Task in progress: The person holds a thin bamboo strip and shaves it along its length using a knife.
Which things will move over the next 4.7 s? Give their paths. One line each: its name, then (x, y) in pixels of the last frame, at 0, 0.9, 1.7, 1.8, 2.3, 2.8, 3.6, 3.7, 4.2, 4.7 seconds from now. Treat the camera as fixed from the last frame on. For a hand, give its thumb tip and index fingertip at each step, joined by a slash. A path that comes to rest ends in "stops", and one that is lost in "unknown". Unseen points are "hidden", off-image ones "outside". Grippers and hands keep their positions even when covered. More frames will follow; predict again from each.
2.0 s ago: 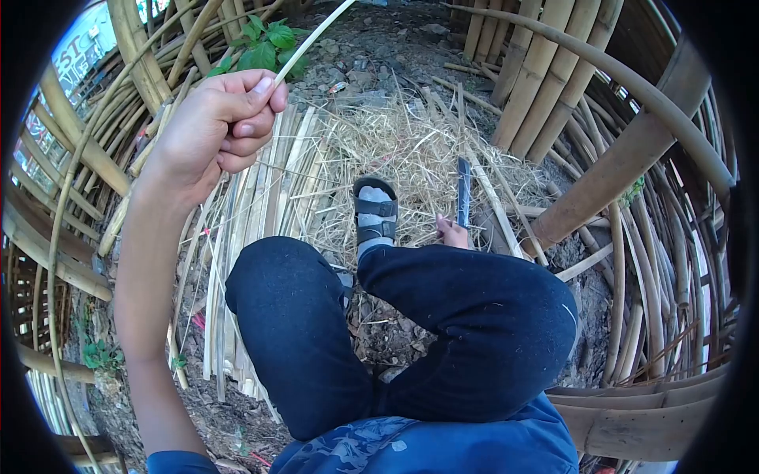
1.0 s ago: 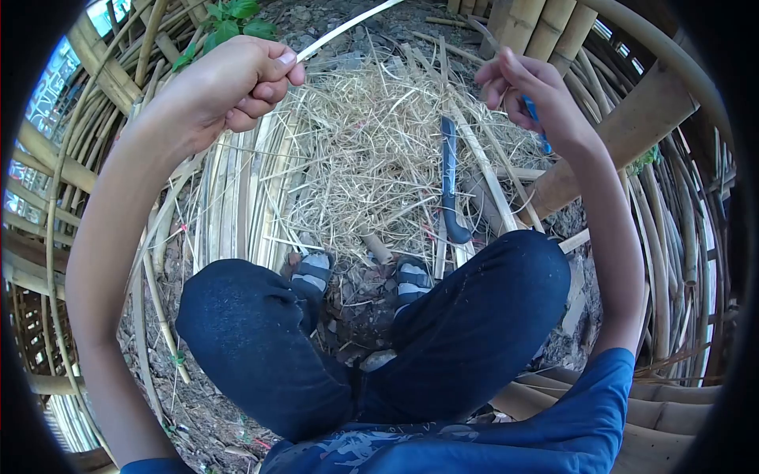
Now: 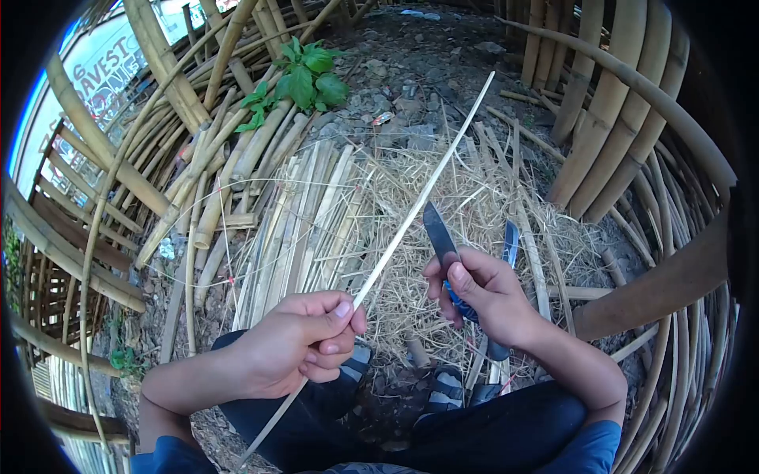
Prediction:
thin bamboo strip: (382, 263) (355, 239) (349, 262) (361, 266) (406, 269) (364, 229) (360, 241) (362, 238) (353, 265) (351, 260)
small knife with blue handle: (451, 263) (360, 272) (468, 158) (492, 160) (513, 168) (366, 257) (369, 260) (373, 257) (394, 240) (410, 224)
left hand: (349, 305)/(359, 328) (327, 294)/(331, 316) (309, 313)/(316, 345) (313, 319)/(319, 351) (352, 332)/(363, 352) (340, 286)/(361, 309) (328, 300)/(338, 332) (327, 300)/(336, 334) (328, 303)/(336, 336) (324, 308)/(331, 340)
right hand: (451, 258)/(436, 287) (341, 283)/(386, 270) (460, 163)/(466, 190) (489, 152)/(470, 183) (491, 135)/(465, 157) (348, 265)/(377, 261) (350, 272)/(390, 257) (352, 270)/(393, 256) (375, 250)/(419, 246) (395, 224)/(431, 228)

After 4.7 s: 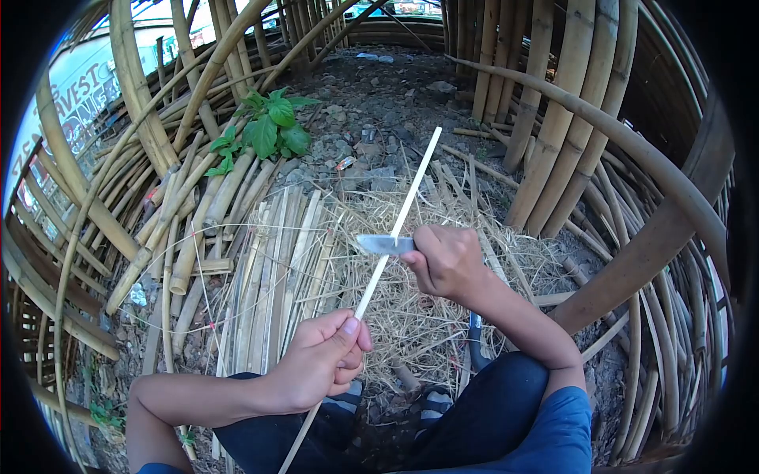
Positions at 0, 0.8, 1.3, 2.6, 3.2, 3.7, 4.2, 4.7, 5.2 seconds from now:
thin bamboo strip: (376, 276) (376, 288) (384, 294) (391, 295) (390, 297) (394, 301) stops
small knife with blue handle: (413, 246) (458, 205) (479, 201) (387, 324) (408, 285) (386, 337) (399, 326) (422, 298) (401, 323)
left hand: (356, 319)/(365, 347) (344, 338)/(351, 365) (345, 346)/(352, 372) (367, 328)/(368, 359) (364, 331)/(364, 366) (371, 343)/(369, 369) (367, 335)/(369, 371) unknown
right hand: (404, 246)/(428, 249) (457, 207)/(464, 219) (479, 200)/(481, 223) (384, 317)/(398, 346) (406, 283)/(415, 316) (387, 337)/(405, 361) (398, 325)/(415, 349) (419, 295)/(429, 323) (399, 322)/(416, 350)

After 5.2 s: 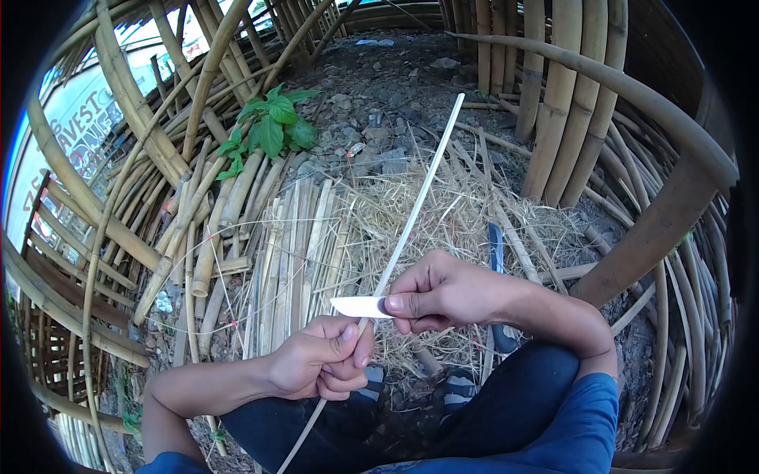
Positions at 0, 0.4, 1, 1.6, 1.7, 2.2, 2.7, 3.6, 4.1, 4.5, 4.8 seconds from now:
thin bamboo strip: (381, 286) (375, 295) (380, 290) (385, 284) (385, 284) (384, 286) (387, 291) (382, 283) (375, 265) (372, 259) (370, 272)
small knife with blue handle: (387, 307) (411, 285) (429, 269) (459, 230) (458, 229) (463, 227) (473, 209) (446, 240) (393, 289) (395, 278) (409, 258)
right hand: (383, 306)/(406, 335) (406, 280)/(419, 311) (422, 261)/(431, 291) (457, 221)/(465, 255) (458, 221)/(464, 253) (463, 219)/(469, 250) (474, 203)/(476, 234) (444, 235)/(450, 258) (385, 301)/(405, 290) (383, 292)/(406, 279) (395, 273)/(418, 265)

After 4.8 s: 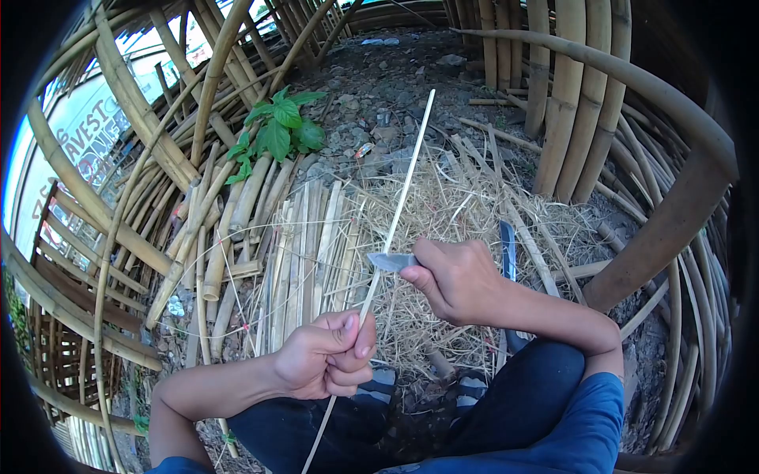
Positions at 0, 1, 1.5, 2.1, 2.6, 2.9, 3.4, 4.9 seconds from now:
thin bamboo strip: (375, 280) (385, 283) (390, 285) (405, 294) (406, 306) (408, 313) (406, 312) (415, 280)
small knife with blue handle: (415, 263) (444, 232) (446, 235) (450, 246) (489, 202) (504, 196) (520, 227) (446, 296)
right hand: (400, 279)/(426, 271) (435, 238)/(455, 247) (435, 242)/(457, 247) (439, 252)/(461, 250) (489, 206)/(498, 225) (503, 198)/(511, 221) (522, 207)/(515, 231) (446, 300)/(468, 294)

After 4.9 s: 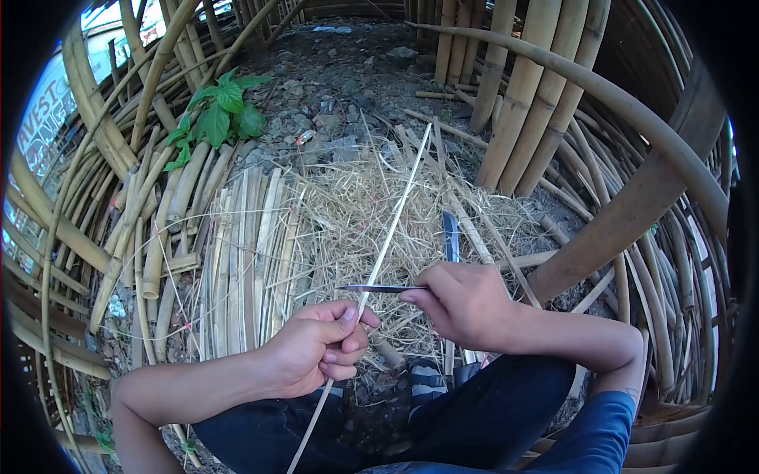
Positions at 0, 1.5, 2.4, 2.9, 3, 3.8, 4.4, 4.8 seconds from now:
thin bamboo strip: (375, 271) (366, 285) (345, 275) (355, 271) (356, 272) (350, 266) (348, 285) (361, 287)
small knife with blue handle: (409, 288) (418, 218) (453, 212) (378, 275) (368, 286) (378, 277) (389, 285) (363, 318)
left hand: (352, 309)/(372, 323) (340, 324)/(349, 344) (327, 312)/(340, 328) (340, 315)/(356, 319) (344, 317)/(359, 323) (333, 310)/(352, 294) (335, 323)/(353, 316) (343, 334)/(350, 361)
right hand: (411, 292)/(431, 285) (412, 222)/(425, 238) (449, 194)/(460, 228) (375, 266)/(386, 286) (366, 281)/(381, 297) (378, 272)/(397, 283) (388, 288)/(394, 300) (363, 318)/(366, 330)

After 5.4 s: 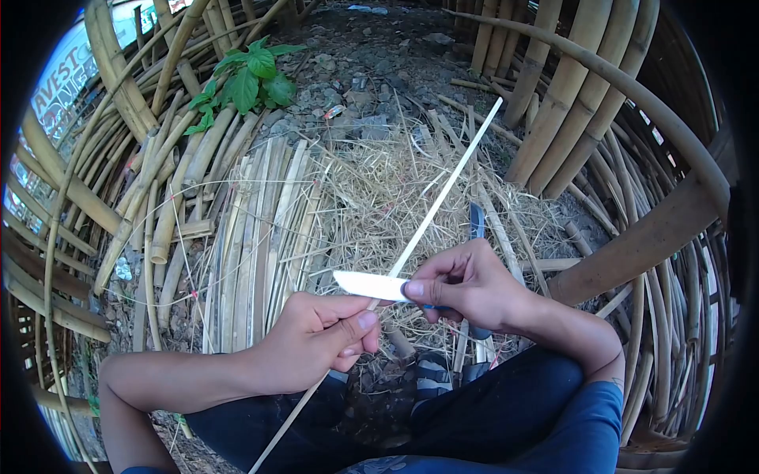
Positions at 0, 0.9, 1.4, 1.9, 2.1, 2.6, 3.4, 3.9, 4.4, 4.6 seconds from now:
thin bamboo strip: (396, 269) (395, 279) (382, 288) (401, 283) (404, 275) (405, 264) (390, 262) (398, 276) (380, 274) (404, 264)
small knife with blue handle: (407, 292) (394, 308) (439, 257) (393, 309) (394, 303) (398, 293) (427, 256) (498, 201) (496, 204) (417, 289)
left hand: (374, 317)/(385, 340) (368, 331)/(371, 358) (356, 335)/(370, 319) (381, 327)/(388, 344) (381, 320)/(392, 341) (376, 311)/(392, 328) (359, 312)/(375, 293) (348, 337)/(362, 319) (340, 323)/(358, 306) (360, 317)/(379, 299)
right hand: (407, 291)/(408, 300) (394, 304)/(403, 332) (437, 248)/(441, 279) (392, 304)/(401, 332) (395, 300)/(402, 328) (402, 286)/(399, 310) (429, 245)/(428, 276) (499, 197)/(498, 223) (501, 204)/(488, 227) (407, 302)/(427, 297)

